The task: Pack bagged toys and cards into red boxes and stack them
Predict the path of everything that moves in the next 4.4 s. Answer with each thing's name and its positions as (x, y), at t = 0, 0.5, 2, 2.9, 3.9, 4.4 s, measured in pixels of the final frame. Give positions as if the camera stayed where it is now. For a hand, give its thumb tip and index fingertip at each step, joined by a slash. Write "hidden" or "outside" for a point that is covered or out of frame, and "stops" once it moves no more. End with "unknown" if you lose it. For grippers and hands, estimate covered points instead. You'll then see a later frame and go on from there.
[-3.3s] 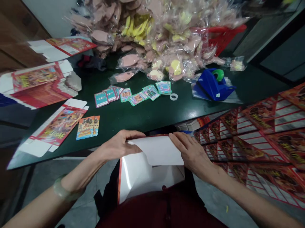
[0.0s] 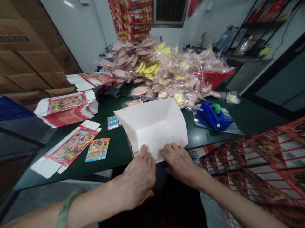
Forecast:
large red display box with white interior: (152, 131) (154, 129) hidden hidden (253, 100) (253, 100)
small red printed carton: (69, 148) (69, 148) (75, 145) (69, 138) (124, 134) (133, 135)
left hand: (152, 189)/(152, 162) (147, 167)/(152, 165) (77, 153)/(65, 146) (76, 144)/(52, 125) (119, 136)/(115, 128) (119, 127)/(121, 131)
right hand: (167, 166)/(161, 154) (157, 171)/(149, 153) (138, 120)/(137, 120) (55, 133)/(70, 136) (143, 129)/(134, 125) (151, 123)/(146, 123)

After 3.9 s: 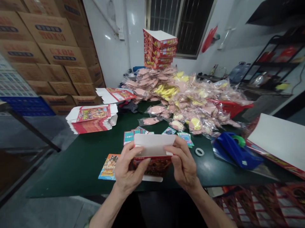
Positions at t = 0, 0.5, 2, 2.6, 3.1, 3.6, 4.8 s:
small red printed carton: (152, 158) (162, 159) (160, 158) (158, 159) (161, 158) (165, 157) (156, 157)
left hand: (145, 158)/(144, 150) (147, 149)/(149, 153) (152, 159)/(144, 148) (152, 160)/(143, 147) (155, 157)/(147, 149) (156, 158)/(145, 147) (135, 158)/(129, 146)
right hand: (173, 156)/(164, 151) (179, 151)/(175, 150) (257, 150)/(253, 150) (252, 147)/(251, 150) (261, 148)/(263, 158) (252, 155)/(250, 160) (171, 160)/(185, 147)

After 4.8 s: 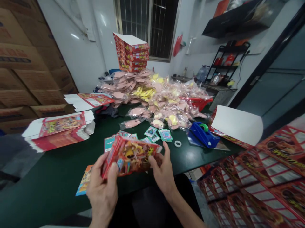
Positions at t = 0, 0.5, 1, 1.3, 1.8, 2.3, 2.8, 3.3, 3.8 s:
small red printed carton: (133, 157) (134, 162) (135, 162) (138, 157) (140, 166) (145, 162) (144, 163) (139, 165) (138, 164)
pink and yellow toy in clear bag: (158, 124) (158, 124) (155, 123) (165, 104) (157, 135) (153, 144) (149, 152) (133, 156) (135, 152)
left hand: (114, 164)/(107, 153) (136, 170)/(130, 168) (136, 168)/(130, 163) (139, 161)/(135, 154) (141, 168)/(140, 160) (145, 173)/(143, 160) (149, 180)/(147, 162) (147, 177)/(143, 170) (145, 176)/(142, 172)
right hand: (151, 157)/(163, 143) (151, 134)/(145, 126) (156, 119)/(158, 118) (169, 106)/(173, 98) (175, 129)/(170, 122) (175, 138)/(158, 142) (158, 153)/(151, 154) (138, 146)/(135, 144) (143, 156)/(138, 155)

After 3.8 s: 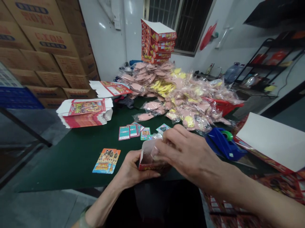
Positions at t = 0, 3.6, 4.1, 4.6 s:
small red printed carton: (152, 158) hidden (82, 186) hidden
right hand: (164, 153)/(157, 150) (128, 133)/(130, 139) (131, 138)/(132, 133) (150, 143)/(155, 142)

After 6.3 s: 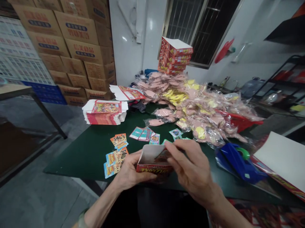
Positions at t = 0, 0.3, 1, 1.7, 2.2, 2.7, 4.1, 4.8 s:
small red printed carton: (155, 163) (154, 159) (153, 158) (154, 161) (160, 169) (161, 176) (155, 175) (164, 163)
orange and blue picture card: (162, 154) (155, 153) (156, 152) (157, 151) hidden hidden hidden hidden
left hand: (156, 175)/(157, 160) (155, 169)/(141, 141) (153, 168)/(138, 149) (145, 167)/(144, 151) (156, 183)/(153, 163) (155, 196)/(150, 164) (159, 197)/(146, 155) (154, 174)/(152, 160)
right hand: (168, 156)/(163, 144) (159, 165)/(159, 153) (152, 162)/(155, 150) (177, 159)/(178, 149) (170, 159)/(170, 161) (178, 171)/(177, 180) (162, 185)/(156, 185) (182, 170)/(185, 157)

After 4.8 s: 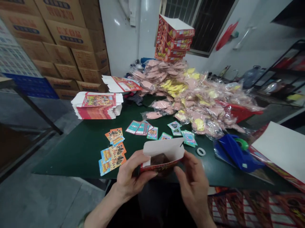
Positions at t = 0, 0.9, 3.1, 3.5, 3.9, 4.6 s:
small red printed carton: (162, 160) (162, 168) (162, 154) (161, 153) (168, 155) (170, 161)
left hand: (151, 173)/(148, 158) (144, 165)/(148, 160) (162, 154)/(157, 147) (162, 154)/(157, 147) (164, 155)/(161, 148) (168, 165)/(164, 153)
right hand: (181, 165)/(185, 152) (184, 172)/(177, 161) (257, 148)/(255, 149) (257, 157)/(254, 156) (246, 167)/(244, 172) (175, 161)/(175, 173)

